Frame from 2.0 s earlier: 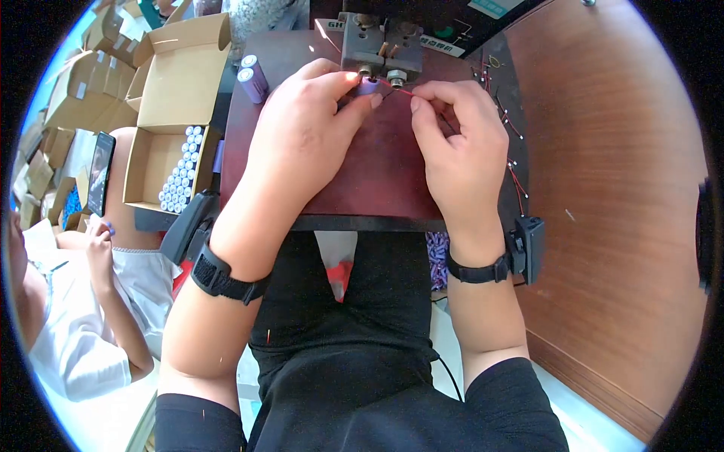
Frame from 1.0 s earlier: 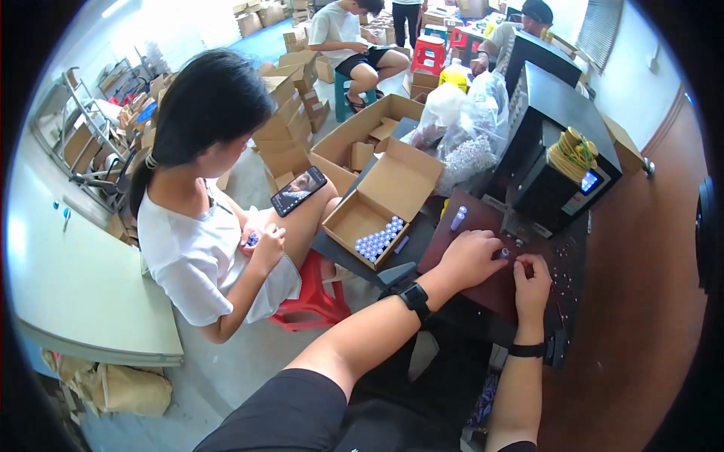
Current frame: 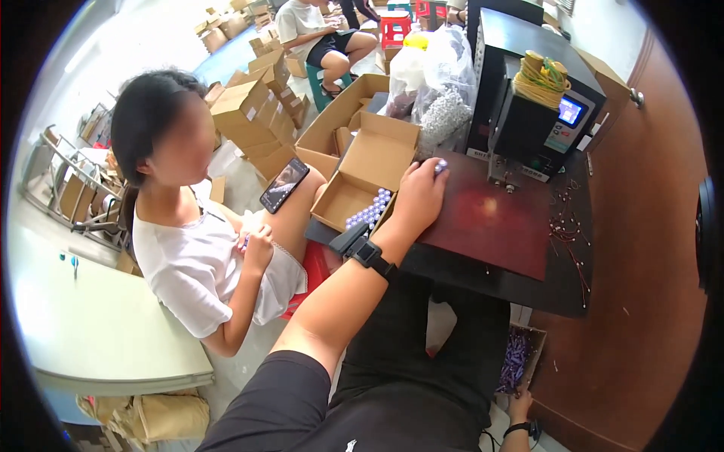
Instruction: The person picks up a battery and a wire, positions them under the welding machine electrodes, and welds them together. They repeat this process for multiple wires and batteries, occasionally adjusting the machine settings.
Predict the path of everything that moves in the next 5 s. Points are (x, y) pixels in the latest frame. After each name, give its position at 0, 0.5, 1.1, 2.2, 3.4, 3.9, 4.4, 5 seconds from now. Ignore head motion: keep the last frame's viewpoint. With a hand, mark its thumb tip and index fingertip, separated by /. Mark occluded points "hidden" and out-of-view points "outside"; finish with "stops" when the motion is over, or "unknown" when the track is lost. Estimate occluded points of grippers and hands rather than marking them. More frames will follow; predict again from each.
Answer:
purple cylindrical battery: (442, 165) (483, 185) (478, 189) (476, 190) (489, 205) (491, 206) (491, 195) (493, 192)
purple cylindrical battery: (438, 171) (478, 190) (467, 192) (465, 191) (475, 207) (476, 210) (478, 201) (481, 197)
red and black wire with white connector: hidden hidden hidden hidden (540, 259) (500, 255) (496, 245) (495, 242)
left hand: (448, 172)/(444, 159) (485, 195)/(481, 182) (478, 197)/(473, 187) (476, 197)/(470, 186) (486, 214)/(485, 199) (487, 216)/(485, 201) (487, 206)/(483, 192) (494, 202)/(486, 190)
right hand: (515, 394)/(518, 388) (587, 292)/(590, 283) (568, 247)/(572, 243) (557, 271)/(564, 265) (549, 285)/(556, 283) (496, 285)/(507, 278) (494, 274)/(503, 270) (497, 265)/(505, 258)

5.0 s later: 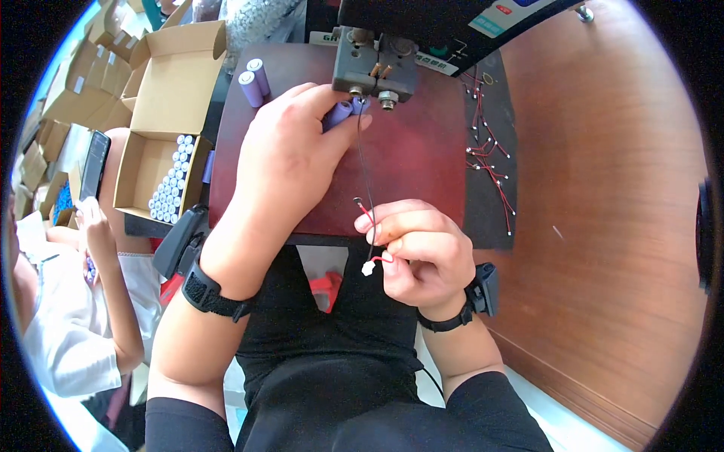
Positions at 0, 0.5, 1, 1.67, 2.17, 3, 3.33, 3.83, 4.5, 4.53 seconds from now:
red and black wire with white connector: (371, 207) (371, 201) (372, 208) (374, 201) (376, 211) (422, 197) (421, 163) (448, 147) (450, 137) (451, 135)
right hand: (380, 245)/(393, 244) (385, 239)/(394, 239) (390, 243)/(396, 246) (385, 238)/(398, 235) (390, 244)/(399, 245) (440, 218)/(449, 206) (416, 179)/(424, 149) (459, 150)/(461, 148) (460, 142)/(462, 139) (462, 139)/(464, 137)

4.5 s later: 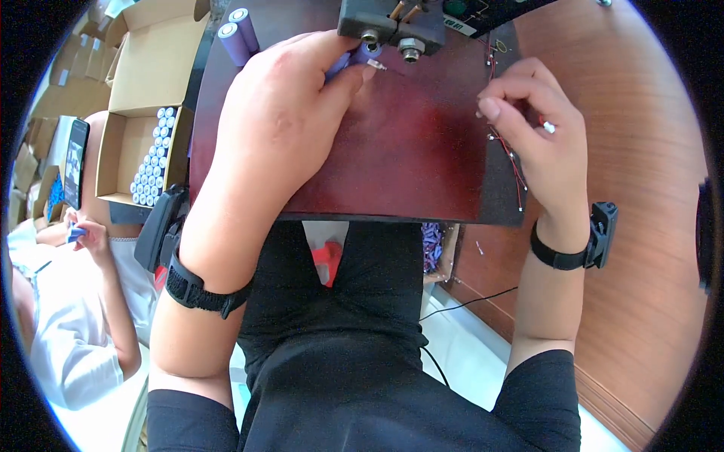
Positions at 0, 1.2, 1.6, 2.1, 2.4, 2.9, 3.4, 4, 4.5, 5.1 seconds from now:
purple cylindrical battery: (365, 53) (366, 54) (351, 68) (355, 84) (358, 85) (361, 67) (360, 60) (353, 67) (318, 111) (317, 102)
purple cylindrical battery: (338, 66) (340, 64) (324, 84) (322, 97) (324, 97) (327, 83) (328, 72) (322, 79) (295, 113) (294, 105)
red and black wire with white connector: (474, 101) (470, 78) (489, 121) (443, 124) (478, 129) (468, 114) (455, 98) (442, 108) (427, 121) (416, 125)
left hand: (360, 72)/(349, 58) (365, 68)/(353, 45) (361, 88)/(340, 64) (354, 104)/(346, 75) (358, 102)/(345, 73) (354, 88)/(344, 59) (353, 81)/(347, 56) (355, 84)/(340, 63) (317, 119)/(315, 89) (314, 107)/(314, 78)
right hand: (486, 106)/(488, 104) (488, 90)/(486, 80) (528, 104)/(507, 85) (462, 133)/(463, 121) (479, 137)/(484, 132) (476, 124)/(482, 117) (470, 110)/(475, 106) (454, 119)/(457, 114) (434, 136)/(442, 122) (440, 136)/(480, 85)

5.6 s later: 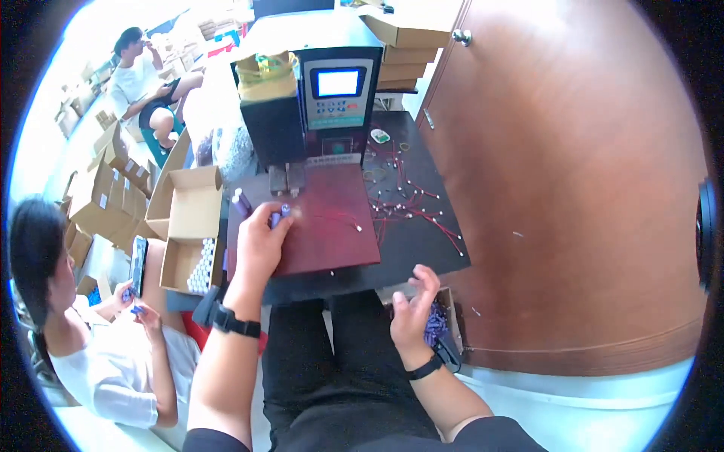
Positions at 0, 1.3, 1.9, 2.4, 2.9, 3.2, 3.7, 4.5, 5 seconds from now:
right hand: (398, 290)/(420, 265) (320, 114)/(379, 105) (326, 117)/(377, 105) (324, 115)/(372, 104) (332, 111)/(376, 105) (337, 110)/(375, 103) (338, 109)/(376, 104) (350, 126)/(374, 112) (333, 226)/(334, 218)

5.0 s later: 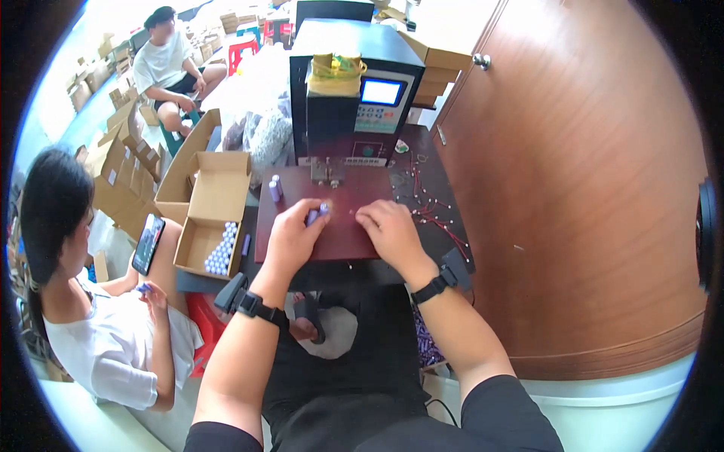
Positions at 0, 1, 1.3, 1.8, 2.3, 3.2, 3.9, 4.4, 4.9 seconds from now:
purple cylindrical battery: (324, 210) (326, 229) (322, 212) (325, 197) (326, 195) (326, 193) (324, 193) (327, 203) (444, 320)
purple cylindrical battery: (312, 216) (310, 232) (305, 218) (309, 207) (309, 206) (310, 202) (309, 202) (310, 213) (302, 319)
red and black wire with white connector: (355, 215) (355, 219) (372, 213) (348, 197) (343, 194) (342, 194) (341, 193) (343, 201) (454, 309)
left hand: (327, 216)/(320, 204) (330, 239)/(329, 223) (324, 219)/(320, 204) (326, 207)/(320, 197) (325, 205)/(320, 197) (325, 203)/(320, 196) (326, 199)/(323, 191) (329, 215)/(322, 199) (302, 275)/(314, 275)
right hand: (360, 222)/(361, 215) (367, 224)/(368, 216) (380, 219)/(381, 217) (357, 198)/(356, 201) (353, 196)/(352, 198) (352, 196)/(352, 197) (350, 195)/(352, 198) (352, 203)/(353, 205) (457, 308)/(459, 305)

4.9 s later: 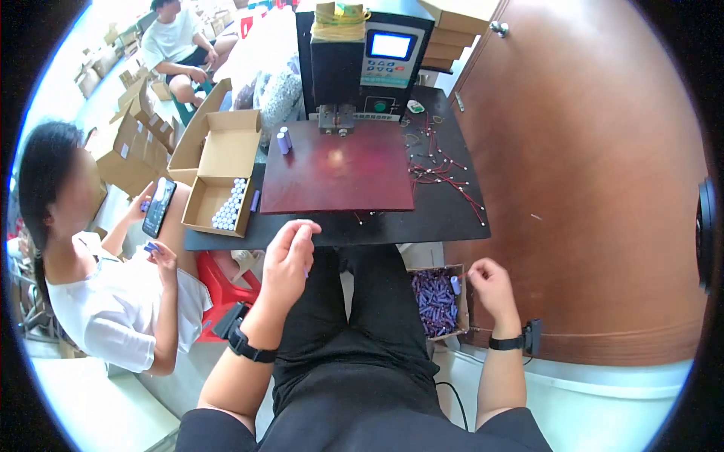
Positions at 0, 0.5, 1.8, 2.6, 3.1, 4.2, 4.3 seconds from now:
purple cylindrical battery: (305, 273) hidden (394, 309) (374, 283) (361, 287) hidden hidden
left hand: (307, 227)/(319, 228) (372, 333)/(377, 324) (340, 319)/(345, 320) (336, 292)/(339, 294) (344, 305)/(347, 294) (345, 299)/(341, 299) (345, 301)/(342, 300)
right hand: (469, 274)/(472, 270) (360, 345)/(346, 339) (393, 315)/(387, 319) (370, 288)/(370, 289) (362, 293)/(366, 289) (352, 301)/(355, 296) (353, 302)/(355, 298)

